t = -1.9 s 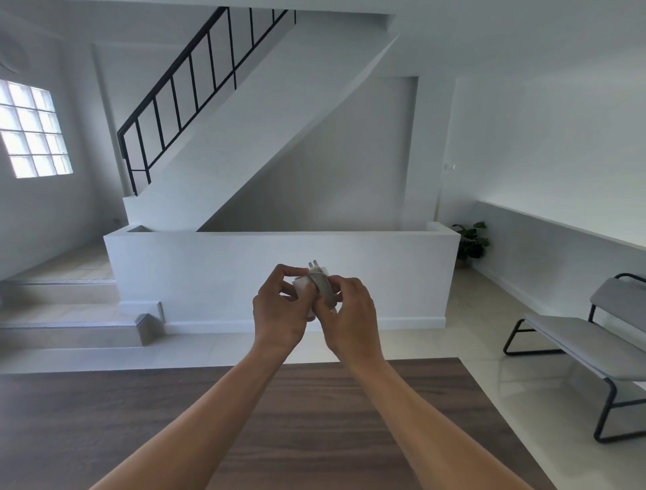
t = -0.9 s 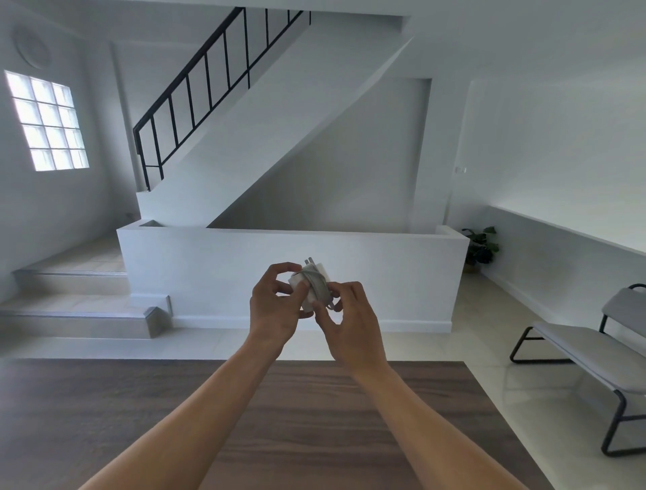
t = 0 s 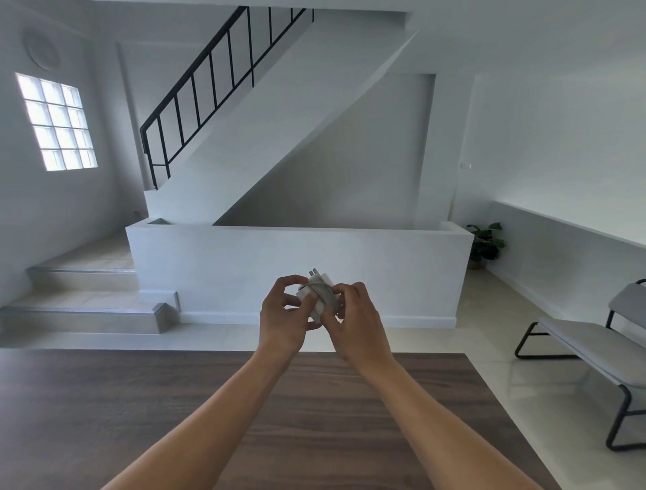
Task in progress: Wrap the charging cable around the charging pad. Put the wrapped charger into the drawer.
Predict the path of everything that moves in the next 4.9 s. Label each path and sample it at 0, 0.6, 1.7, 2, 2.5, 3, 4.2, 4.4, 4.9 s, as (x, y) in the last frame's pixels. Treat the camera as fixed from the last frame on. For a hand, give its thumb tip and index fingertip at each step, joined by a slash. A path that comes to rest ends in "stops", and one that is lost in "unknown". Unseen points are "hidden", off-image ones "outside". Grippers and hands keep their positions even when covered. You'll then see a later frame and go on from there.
square white charger wrapped in cable: (319, 295) (284, 341) outside outside stops
left hand: (313, 296)/(308, 281) (265, 347)/(263, 343) outside outside outside outside outside outside outside
right hand: (322, 304)/(330, 291) (280, 370)/(291, 341) outside outside outside outside outside outside outside

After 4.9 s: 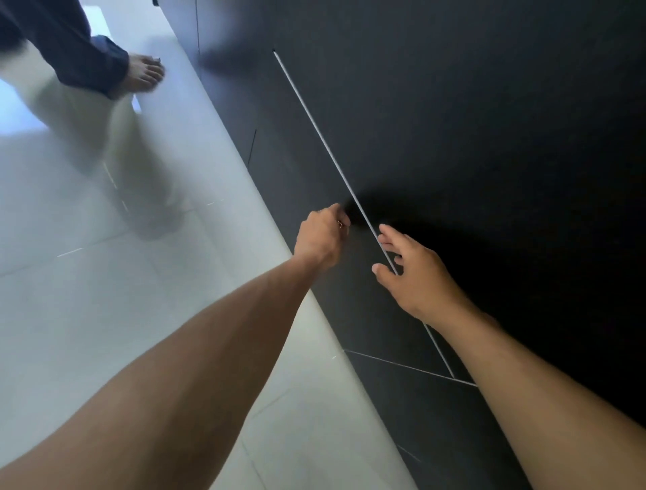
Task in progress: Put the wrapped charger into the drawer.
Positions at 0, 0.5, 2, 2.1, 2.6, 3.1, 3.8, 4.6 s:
white drawer with black front and metal knob: (338, 222) (322, 221) (266, 262) stops
left hand: (338, 227)/(344, 224) (323, 236)/(327, 239) (164, 347)/(133, 382) (191, 383)/(145, 410) unknown
right hand: (374, 264)/(382, 218) (372, 289)/(381, 264) (229, 446)/(236, 483) (294, 484)/outside unknown

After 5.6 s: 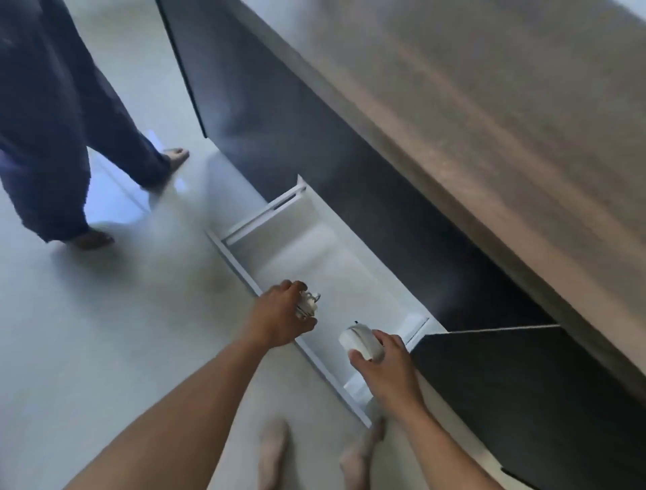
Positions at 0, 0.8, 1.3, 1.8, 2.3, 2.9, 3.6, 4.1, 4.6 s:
square white charger wrapped in cable: (361, 343) (349, 323) (351, 321) (350, 323) (350, 323) (350, 323) hidden hidden hidden
small round white charger and cable bundle: (306, 304) (322, 306) (328, 307) (322, 311) (322, 311) (322, 311) (322, 311) hidden hidden
white drawer with black front and metal knob: (318, 288) (318, 288) (318, 288) (318, 288) (309, 278) (325, 265) (346, 253) (341, 252) (341, 248)
left hand: (316, 318)/(305, 288) (324, 310)/(325, 291) (329, 315)/(323, 294) (301, 313)/(295, 306) (277, 317)/(288, 322) (313, 282)/(319, 298) (354, 255)/(363, 273) (375, 251)/(375, 260) (379, 250)/(376, 256)
right hand: (351, 351)/(367, 332) (340, 334)/(356, 319) (352, 327)/(368, 312) (339, 345)/(330, 351) (338, 386)/(325, 381) (378, 345)/(356, 348) (437, 321)/(395, 314) (458, 316)/(415, 304) (458, 314)/(421, 303)

